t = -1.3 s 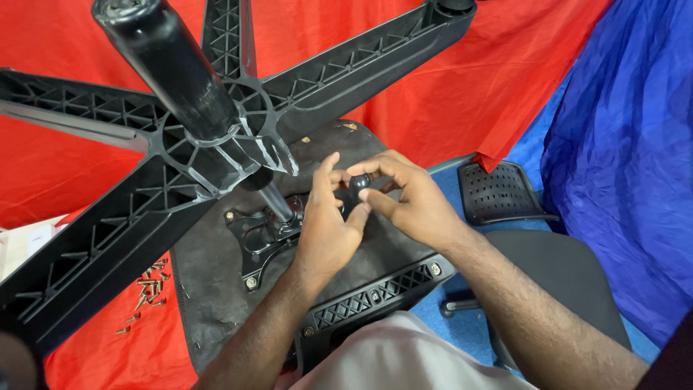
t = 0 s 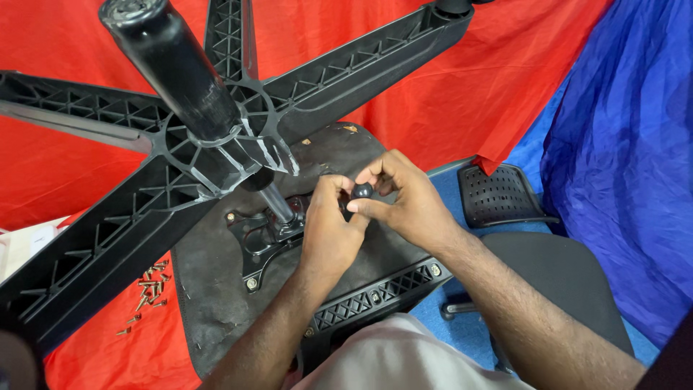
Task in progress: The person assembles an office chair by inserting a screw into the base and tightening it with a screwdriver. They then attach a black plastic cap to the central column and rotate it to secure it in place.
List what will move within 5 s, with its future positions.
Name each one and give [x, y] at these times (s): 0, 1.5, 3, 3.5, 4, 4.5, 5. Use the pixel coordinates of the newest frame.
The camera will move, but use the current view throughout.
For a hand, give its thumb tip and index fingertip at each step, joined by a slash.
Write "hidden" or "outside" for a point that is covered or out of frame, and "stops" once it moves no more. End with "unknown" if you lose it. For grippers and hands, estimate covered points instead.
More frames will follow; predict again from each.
left hand: [368, 204]/[351, 184] [366, 208]/[342, 161] stops

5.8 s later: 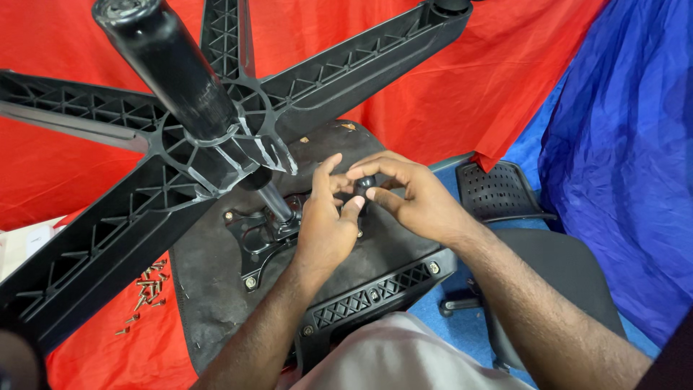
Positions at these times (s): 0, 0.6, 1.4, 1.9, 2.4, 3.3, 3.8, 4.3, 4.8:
left hand: [364, 202]/[338, 154] [370, 207]/[342, 153] [374, 203]/[355, 181] [374, 201]/[357, 178] [368, 200]/[348, 180] [371, 203]/[358, 181] [365, 205]/[353, 177] [366, 204]/[345, 177] [368, 205]/[347, 177]
right hand: [367, 197]/[352, 174] [364, 195]/[349, 175] [355, 202]/[363, 177] [358, 202]/[363, 177] [353, 204]/[358, 177] [364, 198]/[352, 180] stops

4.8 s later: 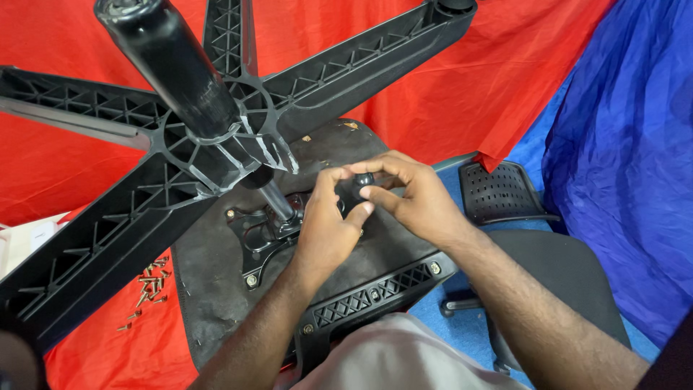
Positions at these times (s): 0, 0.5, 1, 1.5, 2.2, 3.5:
black-handled screwdriver: [361, 186] [365, 185] [360, 186] [371, 182] [409, 179] hidden
left hand: [367, 202]/[347, 175] [372, 201]/[351, 175] [373, 202]/[348, 176] [378, 210]/[361, 183] [363, 236]/[354, 214] [337, 254]/[318, 201]
right hand: [364, 196]/[354, 171] [365, 195]/[356, 171] [362, 195]/[358, 169] [364, 191]/[356, 169] [419, 170]/[427, 155] [363, 233]/[357, 176]

